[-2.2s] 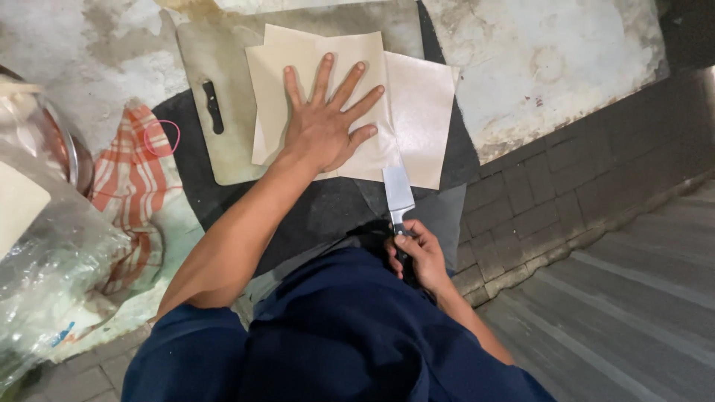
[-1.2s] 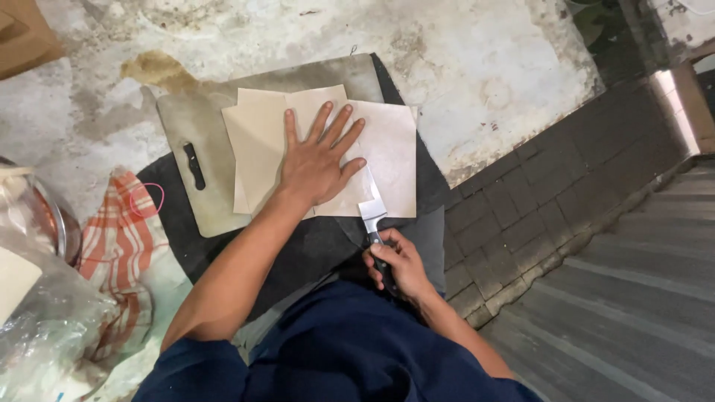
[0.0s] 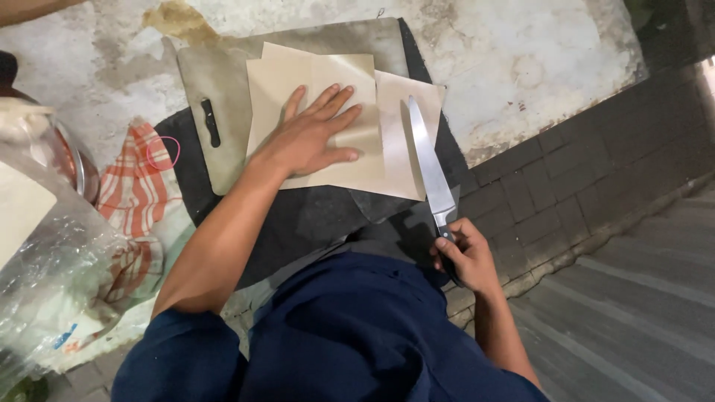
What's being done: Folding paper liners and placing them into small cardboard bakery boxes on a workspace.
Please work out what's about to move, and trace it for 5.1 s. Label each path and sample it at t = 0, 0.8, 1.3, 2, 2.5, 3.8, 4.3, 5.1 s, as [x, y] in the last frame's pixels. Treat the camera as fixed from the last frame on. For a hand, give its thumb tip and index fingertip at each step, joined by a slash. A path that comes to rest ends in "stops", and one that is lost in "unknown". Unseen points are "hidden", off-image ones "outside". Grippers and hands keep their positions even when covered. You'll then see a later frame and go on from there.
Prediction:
large black-handled kitchen knife: [437, 188] [409, 169] [403, 151] [397, 127] [405, 120] [457, 69] [458, 75] [458, 75]
small glossy brown paper liner: [349, 121] [353, 123] [361, 129] [359, 129] [359, 128] [322, 106] [388, 141] [377, 178]
left hand: [361, 158]/[361, 108] [367, 157]/[377, 131] [390, 107]/[387, 71] [389, 110]/[378, 59] [388, 112]/[377, 62] [283, 105]/[267, 81] [351, 159]/[369, 156] [325, 152]/[325, 153]
right hand: [437, 239]/[442, 233] [409, 206]/[414, 202] [403, 195]/[412, 183] [399, 172]/[409, 160] [408, 174]/[418, 162] [469, 115]/[480, 98] [400, 156]/[443, 90] [429, 154]/[437, 142]

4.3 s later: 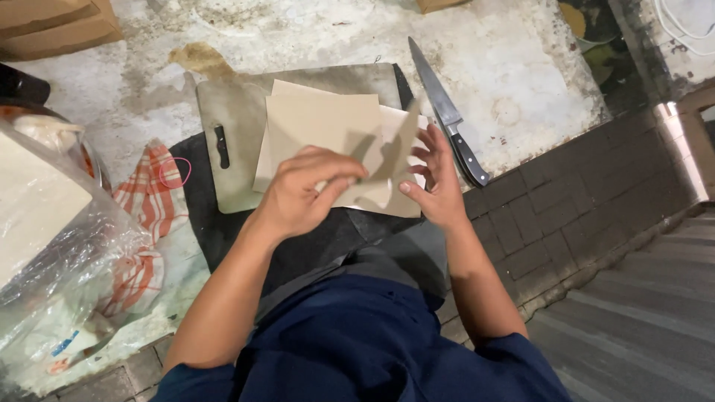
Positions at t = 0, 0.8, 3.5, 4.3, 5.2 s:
small glossy brown paper liner: [385, 162] [374, 200] [380, 184] [370, 177] [361, 174]
left hand: [352, 178]/[369, 175] [328, 173]/[328, 174] [348, 197]/[347, 182] [323, 165]/[316, 138] [309, 154]/[305, 135]
right hand: [396, 180]/[433, 123] [421, 181]/[428, 170] [409, 174]/[415, 171] stops

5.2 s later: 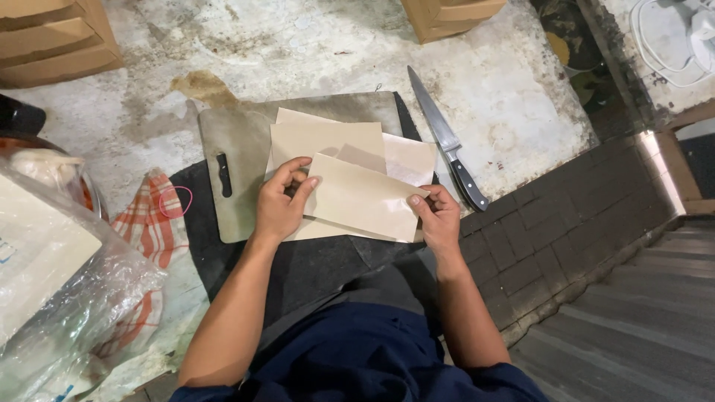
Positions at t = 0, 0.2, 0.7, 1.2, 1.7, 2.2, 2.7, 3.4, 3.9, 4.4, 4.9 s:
left hand: [313, 179]/[310, 161] [309, 180]/[309, 160] [315, 180]/[312, 167] [315, 179]/[313, 177] stops

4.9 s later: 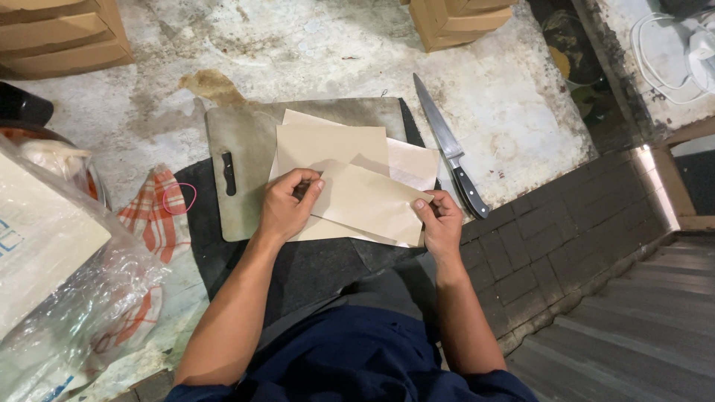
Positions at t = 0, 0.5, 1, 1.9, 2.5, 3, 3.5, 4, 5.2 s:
small glossy brown paper liner: [368, 203] [367, 204] [367, 203] [367, 203] [362, 201] [332, 185] stops
left hand: [320, 183]/[320, 182] [320, 182]/[320, 180] [320, 183]/[320, 181] [321, 182]/[321, 181] [310, 175]/[311, 176] [286, 172]/[285, 165] [284, 169]/[284, 165] [315, 13]/outside [344, 53]/[344, 36]

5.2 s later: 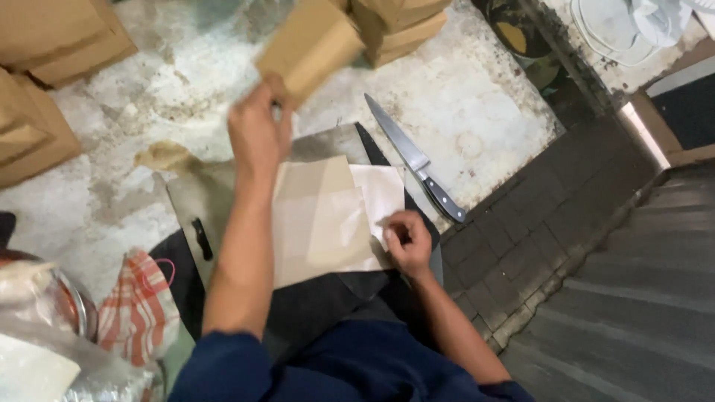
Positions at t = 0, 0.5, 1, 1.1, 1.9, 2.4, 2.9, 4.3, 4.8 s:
small glossy brown paper liner: [317, 223] [317, 223] [317, 223] hidden hidden hidden [325, 247] [374, 231] [413, 232]
small cardboard bakery box with hinged lid: [311, 51] [394, 217] [387, 230] [378, 231] [362, 219] [312, 190] [274, 177] [263, 179] [281, 181]
left hand: [285, 102]/[281, 87] [356, 249]/[358, 239] [312, 235]/[299, 214] [286, 229]/[281, 208] [260, 228]/[280, 187] [274, 205]/[270, 199] [235, 205]/[248, 216] [228, 204]/[241, 215] [248, 204]/[253, 206]
right hand: [387, 230]/[392, 219] [392, 253]/[428, 193] [406, 258]/[426, 198] [408, 268]/[427, 199] [403, 264]/[423, 213] [351, 263]/[379, 211] [340, 259]/[339, 239] [421, 223]/[417, 226] [466, 226]/[466, 217]

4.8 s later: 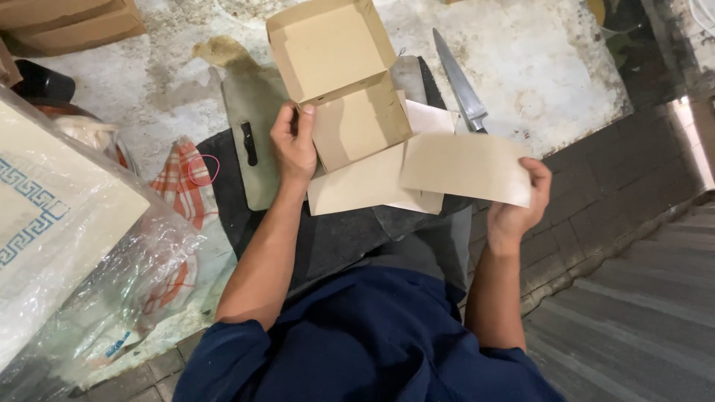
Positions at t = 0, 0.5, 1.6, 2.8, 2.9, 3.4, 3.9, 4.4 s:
small glossy brown paper liner: [467, 169] [489, 147] [392, 160] [388, 165] [387, 164] [385, 165] [387, 163] [383, 169]
small cardboard bakery box with hinged lid: [344, 92] [388, 125] [397, 124] [392, 131] [391, 130] [390, 131] [395, 129] [384, 135]
left hand: [307, 109]/[310, 114] [355, 125]/[355, 124] [354, 158]/[363, 152] [375, 181]/[350, 181] [377, 184]/[351, 182] [377, 181]/[352, 180] [336, 122]/[326, 101] [335, 122]/[315, 91]
right hand: [524, 172]/[527, 162] [528, 184]/[561, 151] [429, 168]/[425, 156] [407, 178]/[418, 176] [407, 177]/[419, 175] [402, 181]/[418, 171] [409, 183]/[426, 163] [399, 184]/[412, 161]

